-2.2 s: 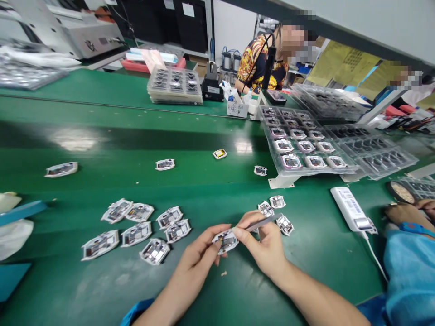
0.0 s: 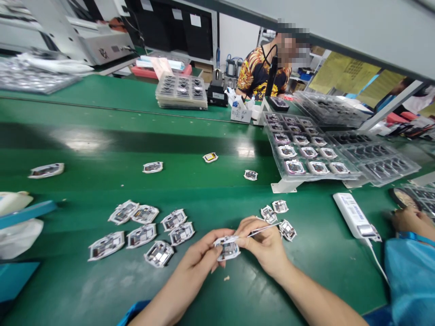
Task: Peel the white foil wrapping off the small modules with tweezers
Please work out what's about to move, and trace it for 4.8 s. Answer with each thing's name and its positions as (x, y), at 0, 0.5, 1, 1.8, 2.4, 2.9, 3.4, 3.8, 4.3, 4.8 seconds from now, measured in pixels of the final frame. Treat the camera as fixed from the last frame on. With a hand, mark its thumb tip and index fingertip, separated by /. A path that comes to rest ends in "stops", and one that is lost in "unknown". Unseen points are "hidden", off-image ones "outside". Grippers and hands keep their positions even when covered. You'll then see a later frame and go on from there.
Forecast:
metal tweezers: (260, 230) (261, 230) (258, 231) (263, 231) (263, 243) (262, 239) (261, 235) (260, 233) (261, 240) (269, 243)
small white module: (227, 248) (226, 248) (225, 246) (225, 248) (222, 251) (223, 251) (221, 251) (220, 249) (218, 248) (215, 238)
left hand: (227, 243)/(234, 236) (230, 249)/(236, 234) (228, 240)/(234, 235) (229, 235)/(231, 238) (226, 236)/(230, 241) (231, 238)/(231, 245) (231, 239)/(230, 245) (231, 239)/(231, 239) (231, 240)/(231, 241) (238, 250)/(232, 230)
right hand: (234, 240)/(239, 240) (235, 239)/(238, 240) (237, 237)/(240, 234) (235, 240)/(239, 238) (237, 247)/(238, 249) (235, 244)/(236, 244) (235, 242)/(238, 242) (238, 239)/(240, 239) (236, 242)/(236, 243) (241, 242)/(242, 242)

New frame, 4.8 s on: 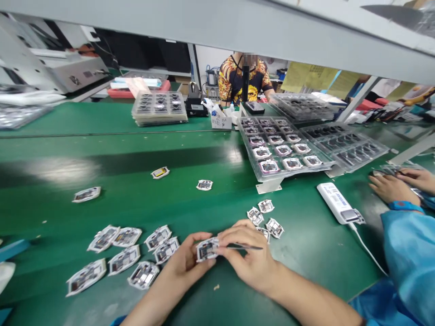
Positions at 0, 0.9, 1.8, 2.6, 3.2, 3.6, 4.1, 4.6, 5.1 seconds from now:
metal tweezers: (243, 245) (233, 266) (249, 230) (239, 261) (241, 231) (240, 235) (242, 231) stops
small white module: (208, 249) (216, 177) stops
small white module: (205, 185) hidden (206, 246) (195, 251) (201, 256) (200, 260) (201, 253) (203, 254) (205, 255)
left hand: (217, 257)/(214, 238) (219, 181)/(211, 167) (216, 254)/(213, 226) (211, 259)/(213, 232) (205, 248)/(213, 239) (206, 249)/(214, 243) (211, 249)/(215, 238) (212, 255)/(215, 239) (213, 258)/(216, 238)
right hand: (216, 249)/(217, 249) (214, 264)/(217, 269) (224, 236)/(226, 234) (209, 260)/(204, 263) (217, 241)/(218, 242) (216, 244)/(218, 242) (217, 242)/(218, 240) stops

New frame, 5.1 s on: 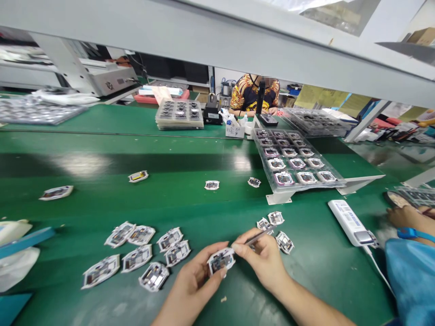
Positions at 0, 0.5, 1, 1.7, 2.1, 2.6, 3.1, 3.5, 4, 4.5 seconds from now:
metal tweezers: (257, 237) (258, 242) (257, 246) (256, 238) (255, 238) (255, 239) (253, 241) (253, 242) (253, 240) (254, 247)
left hand: (226, 266)/(228, 246) (225, 253)/(226, 246) (220, 250)/(224, 244) (220, 256)/(227, 252) (222, 258)/(229, 254) (227, 260)/(231, 253) (225, 262)/(230, 250) (225, 265)/(230, 249) (217, 250)/(225, 248) (224, 251)/(225, 256)
right hand: (233, 246)/(235, 246) (233, 247)/(232, 250) (234, 250)/(235, 251) (233, 247)/(235, 249) (231, 248)/(234, 248) (231, 249)/(234, 248) (231, 250)/(234, 249) (231, 252)/(234, 254) (233, 247)/(235, 241) (228, 256)/(231, 255)

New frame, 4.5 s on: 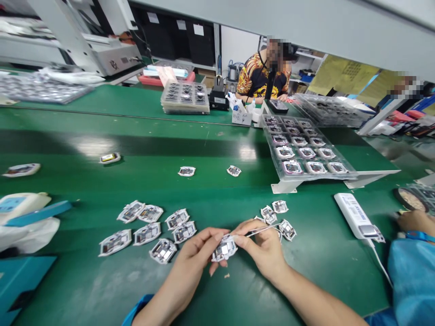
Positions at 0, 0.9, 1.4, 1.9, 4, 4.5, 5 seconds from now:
small white module: (224, 248) (222, 251) (223, 252) (224, 252) (233, 195) (222, 169) (222, 169)
small white module: (234, 170) (234, 170) (234, 170) (234, 170) (234, 170) (218, 167) (205, 173)
left hand: (228, 233)/(229, 238) (229, 236)/(230, 242) (229, 237)/(230, 243) (232, 236)/(230, 245) (240, 198)/(240, 192) (222, 171)/(207, 152) (209, 176)/(203, 167)

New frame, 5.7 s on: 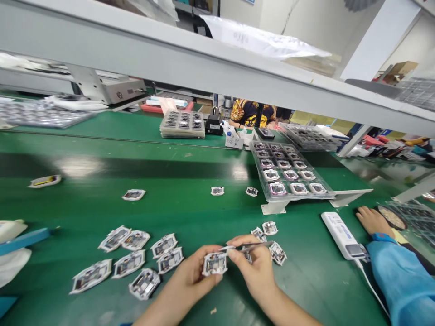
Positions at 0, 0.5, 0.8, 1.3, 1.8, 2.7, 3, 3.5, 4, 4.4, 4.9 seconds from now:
metal tweezers: (247, 246) (243, 269) (250, 250) (246, 243) (248, 260) (249, 241) (250, 242) (248, 249) (248, 250) (247, 246) (248, 245)
small white module: (215, 264) (216, 271) (218, 258) (212, 262) (211, 255) (216, 254) (216, 256) (214, 257) (216, 258) (215, 264) (215, 262)
right hand: (230, 249)/(231, 245) (217, 271)/(217, 271) (230, 254)/(232, 251) (227, 251)/(228, 252) (222, 262)/(223, 264) (228, 251)/(231, 250) (228, 250)/(231, 250) (227, 253)/(227, 254) (227, 254)/(227, 255) (223, 256)/(226, 257) (225, 253)/(227, 255)

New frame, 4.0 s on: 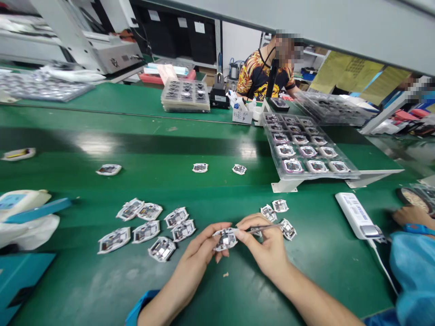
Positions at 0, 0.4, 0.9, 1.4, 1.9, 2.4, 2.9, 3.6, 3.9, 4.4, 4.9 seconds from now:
metal tweezers: (258, 228) (257, 224) (258, 223) (257, 225) (257, 227) (260, 228) (265, 254) (259, 240) (255, 242) (259, 232) (258, 236)
small white module: (225, 239) (226, 246) (227, 245) (227, 243) (226, 243) (223, 245) (219, 248) (223, 251) (224, 251) stops
left hand: (225, 231)/(231, 229) (227, 232)/(233, 234) (227, 239)/(233, 235) (228, 243)/(234, 234) (228, 240)/(235, 231) (224, 231)/(231, 233) (226, 232)/(230, 236) (229, 235)/(233, 239) (232, 237)/(234, 243) (231, 236)/(235, 242) (234, 240)/(237, 241)
right hand: (236, 231)/(237, 232) (232, 233)/(235, 234) (234, 229)/(236, 231) (235, 232)/(238, 231) (234, 235)/(236, 233) (235, 233)/(236, 230) (234, 249)/(231, 252) (234, 241)/(233, 244) (233, 243)/(231, 244) (238, 236)/(237, 238) (236, 239)/(234, 240)

